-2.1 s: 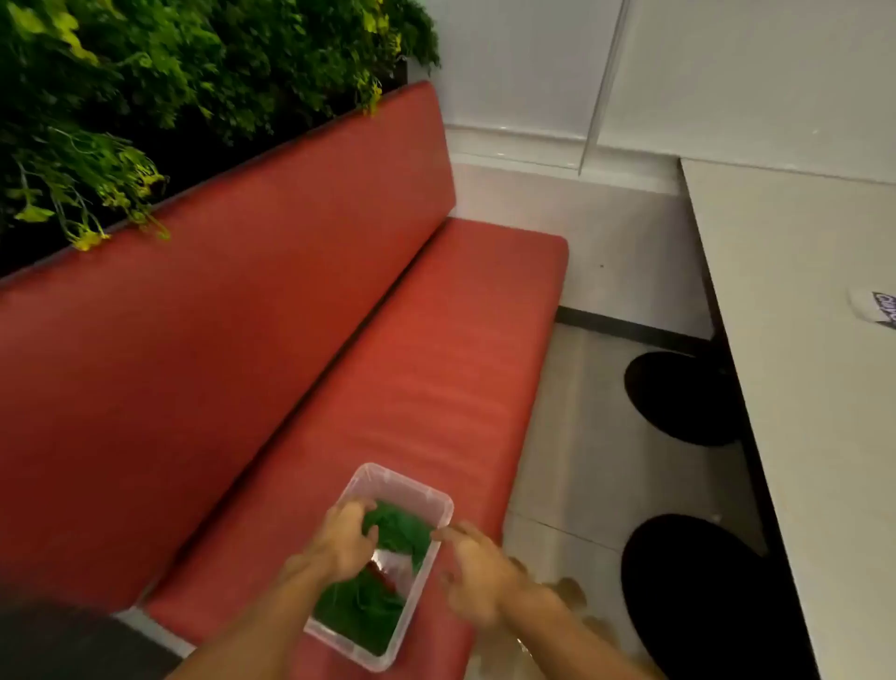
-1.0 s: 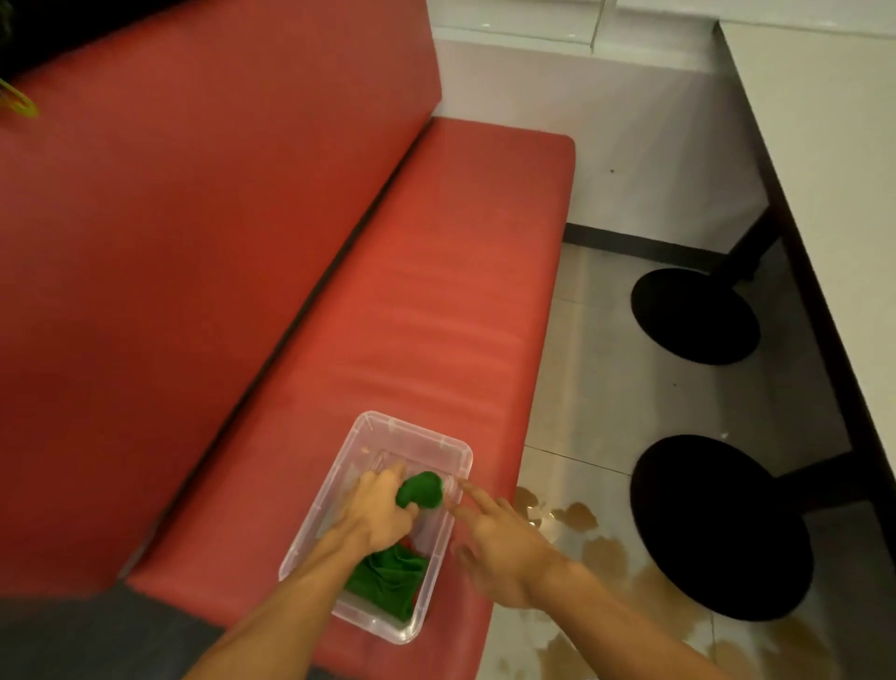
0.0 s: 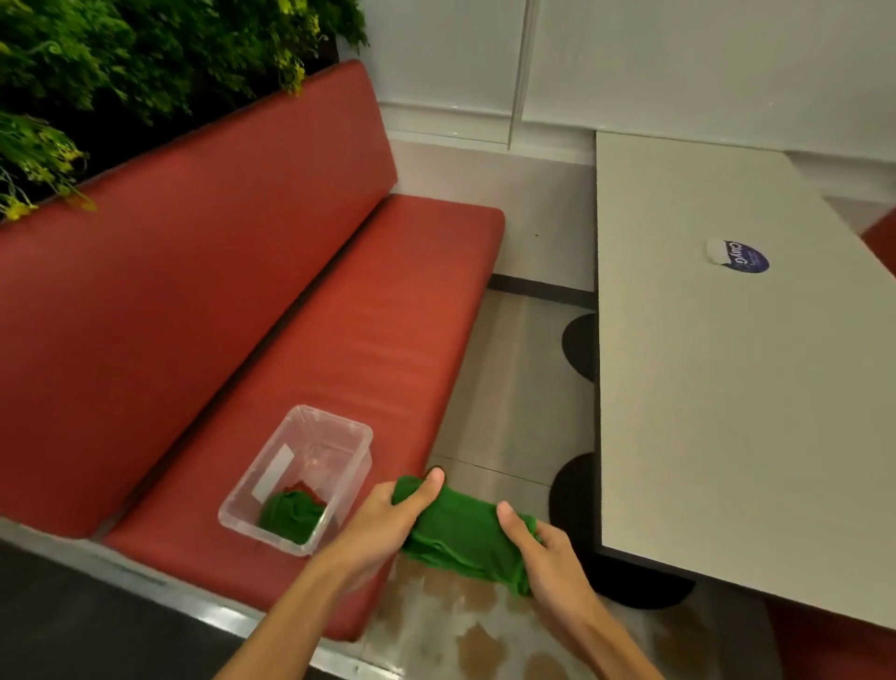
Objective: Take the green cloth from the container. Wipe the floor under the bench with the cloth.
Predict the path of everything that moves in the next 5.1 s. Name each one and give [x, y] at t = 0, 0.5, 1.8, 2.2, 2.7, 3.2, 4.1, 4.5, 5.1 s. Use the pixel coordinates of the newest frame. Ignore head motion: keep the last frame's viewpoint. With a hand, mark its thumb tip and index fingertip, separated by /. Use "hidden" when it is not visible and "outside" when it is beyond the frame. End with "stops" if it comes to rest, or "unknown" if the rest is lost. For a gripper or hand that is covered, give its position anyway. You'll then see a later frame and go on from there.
green cloth: [465, 536] [481, 580] [465, 511] [457, 460] [435, 461] [440, 468] [419, 491] [416, 496] [418, 486]
left hand: [448, 476]/[458, 505] [477, 556]/[472, 537] [423, 524]/[417, 512] [422, 523]/[412, 511] [428, 522]/[412, 508] [429, 525]/[413, 509] [430, 532]/[413, 510] stops
right hand: [493, 510]/[474, 524] [482, 579]/[494, 574] [462, 506]/[466, 496] [457, 466]/[455, 451] [431, 470]/[431, 452] [449, 477]/[440, 461] [427, 495]/[415, 485] [425, 501]/[413, 492] [421, 494]/[415, 480]

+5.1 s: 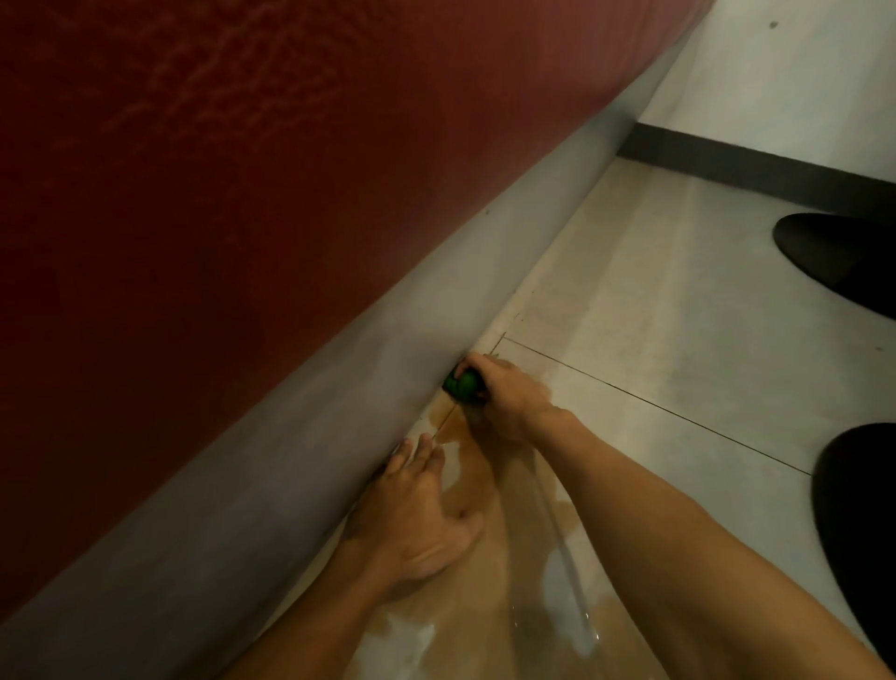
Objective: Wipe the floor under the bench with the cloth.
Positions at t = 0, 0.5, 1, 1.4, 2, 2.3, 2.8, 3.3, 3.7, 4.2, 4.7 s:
green cloth: [465, 383] [449, 410] [467, 437] [512, 479] [567, 483] [570, 437] [574, 360] [513, 398] [568, 381] [478, 404] [559, 404]
left hand: [478, 505]/[443, 432] [478, 501]/[444, 436] [437, 491]/[421, 452] [518, 500]/[491, 426] [543, 455]/[575, 434] [555, 431]/[549, 387] [456, 482]/[449, 441] [461, 476]/[451, 435] [465, 485]/[455, 438] [460, 490]/[455, 439] [458, 490]/[455, 438]
right hand: [471, 401]/[463, 368] [471, 436]/[442, 409] [478, 440]/[455, 414] [505, 478]/[501, 440] [534, 443]/[538, 429] [554, 405]/[550, 409] [577, 355]/[572, 334] [531, 416]/[513, 387] [569, 388]/[566, 368] [489, 428]/[472, 393] [561, 425]/[550, 396]

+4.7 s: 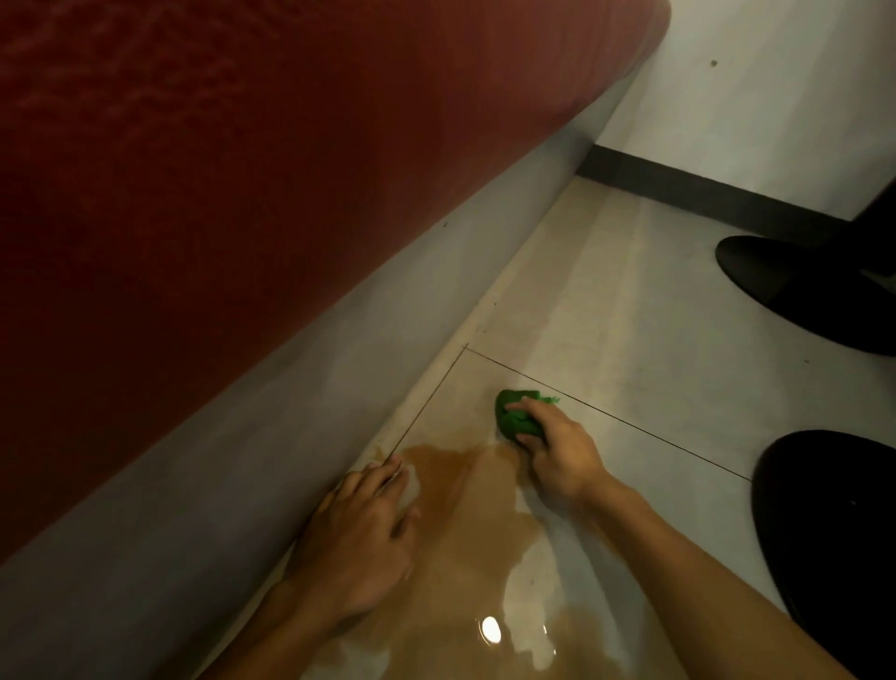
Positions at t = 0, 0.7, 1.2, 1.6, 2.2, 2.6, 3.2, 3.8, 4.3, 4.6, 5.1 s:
green cloth: [519, 415] [553, 409] [458, 420] [413, 415] [390, 449] [392, 453] [465, 425] [582, 448] [523, 429] [515, 434] [465, 430]
left hand: [417, 505]/[415, 452] [421, 512]/[419, 457] [413, 500]/[392, 444] [394, 522]/[364, 475] [385, 535]/[361, 475] [372, 541]/[360, 480] [372, 535]/[364, 477] [393, 518]/[392, 474] [406, 481]/[411, 442] [406, 480]/[412, 444] [409, 488]/[410, 444]
right hand: [521, 436]/[510, 407] [546, 421]/[547, 401] [463, 448]/[453, 406] [407, 440]/[406, 408] [404, 464]/[379, 434] [415, 464]/[377, 440] [488, 443]/[459, 415] [585, 467]/[583, 443] [504, 447]/[513, 417] [516, 469]/[513, 423] [446, 451]/[455, 419]

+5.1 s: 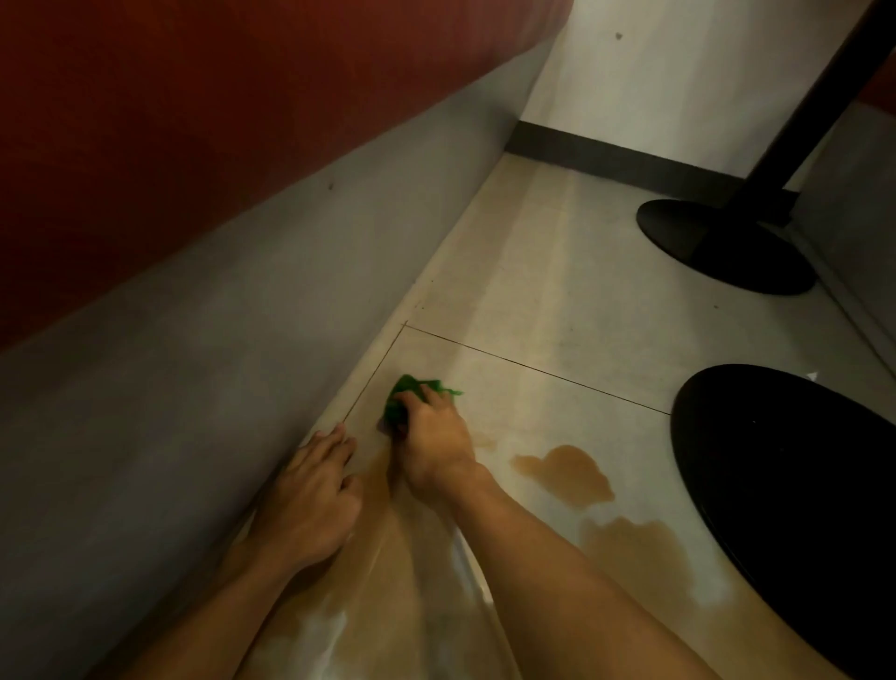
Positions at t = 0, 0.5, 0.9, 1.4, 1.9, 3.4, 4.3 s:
green cloth: [407, 401] [490, 423] [474, 415] [403, 421] [397, 433] [474, 465] [389, 435]
left hand: [355, 461]/[355, 420] [354, 457]/[355, 421] [356, 464]/[356, 420] [351, 464]/[355, 420] [345, 465]/[350, 419] [356, 462]/[351, 420] [354, 484]/[355, 422]
right hand: [390, 423]/[398, 392] [507, 446]/[485, 417] [458, 434]/[463, 412] [414, 449]/[399, 407] [412, 461]/[388, 424] [488, 489]/[462, 457] [404, 457]/[380, 422]

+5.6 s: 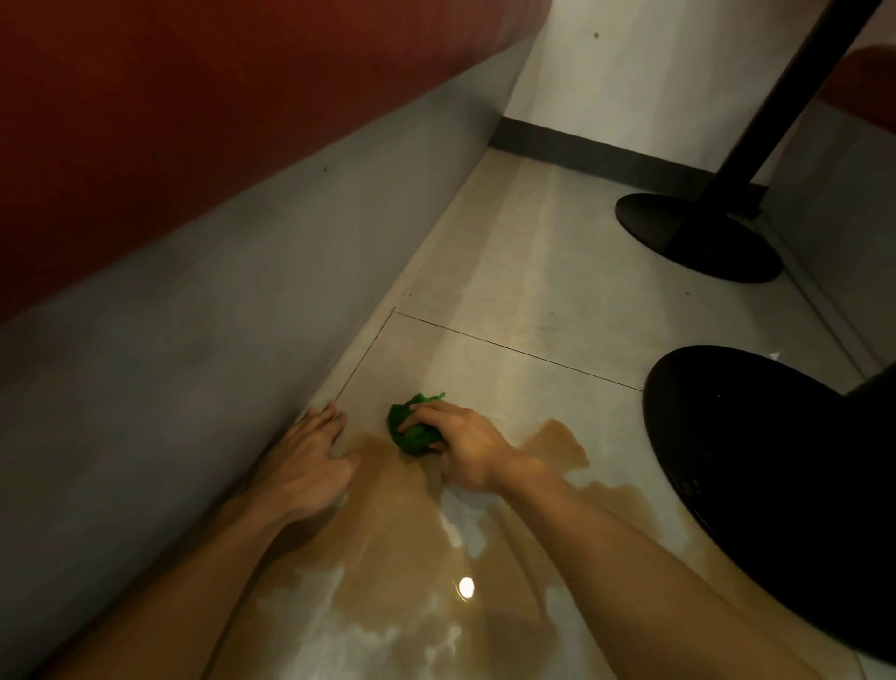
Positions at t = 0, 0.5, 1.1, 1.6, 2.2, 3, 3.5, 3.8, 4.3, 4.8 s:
green cloth: [414, 426] [499, 409] [477, 458] [569, 384] [518, 411] [575, 434] [512, 461] [523, 469] [608, 421] [492, 452]
left hand: [354, 449]/[347, 399] [357, 449]/[345, 399] [356, 447]/[349, 404] [453, 421]/[453, 393] [453, 421]/[454, 390] [451, 423]/[454, 392] [441, 427]/[453, 394] [438, 428]/[453, 394] [442, 433]/[453, 396] [436, 425]/[452, 393]
right hand: [434, 447]/[406, 421] [514, 415]/[486, 390] [484, 479]/[463, 441] [585, 396]/[572, 365] [518, 436]/[508, 399] [563, 446]/[569, 426] [520, 487]/[502, 443] [526, 483]/[513, 454] [598, 436]/[603, 407] [494, 473]/[477, 438]

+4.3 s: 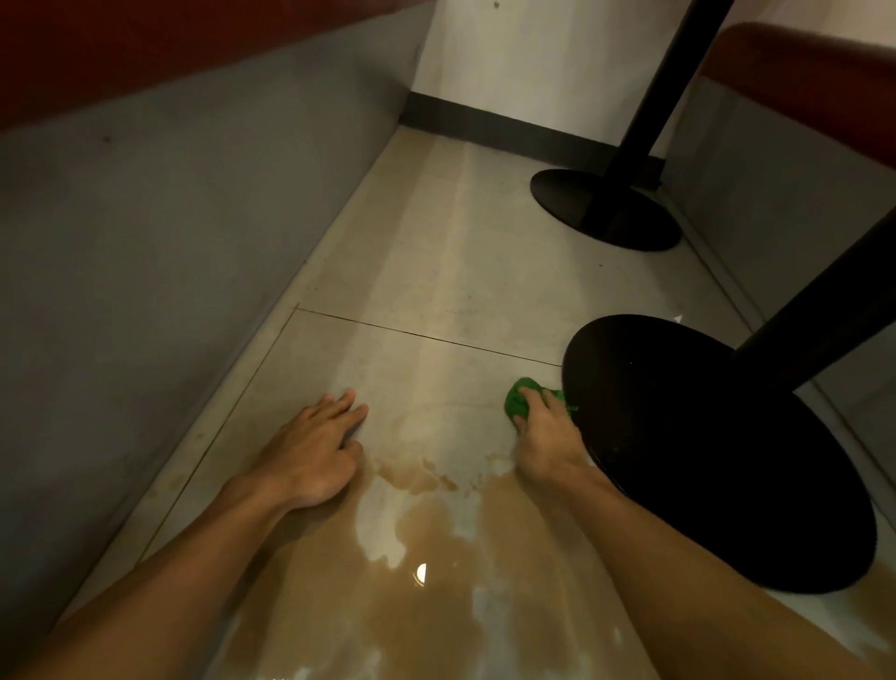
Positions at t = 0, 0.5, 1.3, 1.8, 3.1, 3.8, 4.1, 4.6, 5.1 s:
green cloth: [529, 401] [408, 451] [528, 409] [431, 452] [346, 431] [282, 422] [264, 470] [195, 445] [204, 468]
left hand: [355, 438]/[367, 395] [348, 430]/[365, 393] [357, 424]/[365, 394] [360, 425]/[366, 395] [194, 552]/[199, 512] [175, 551]/[195, 486] [181, 543]/[175, 489] [152, 591]/[130, 536] [134, 595]/[128, 530]
right hand: [520, 418]/[523, 388] [412, 474]/[393, 439] [527, 429]/[524, 394] [444, 483]/[421, 435] [329, 449]/[333, 407] [253, 447]/[269, 406] [272, 495]/[245, 461] [177, 473]/[177, 429] [212, 494]/[181, 459]

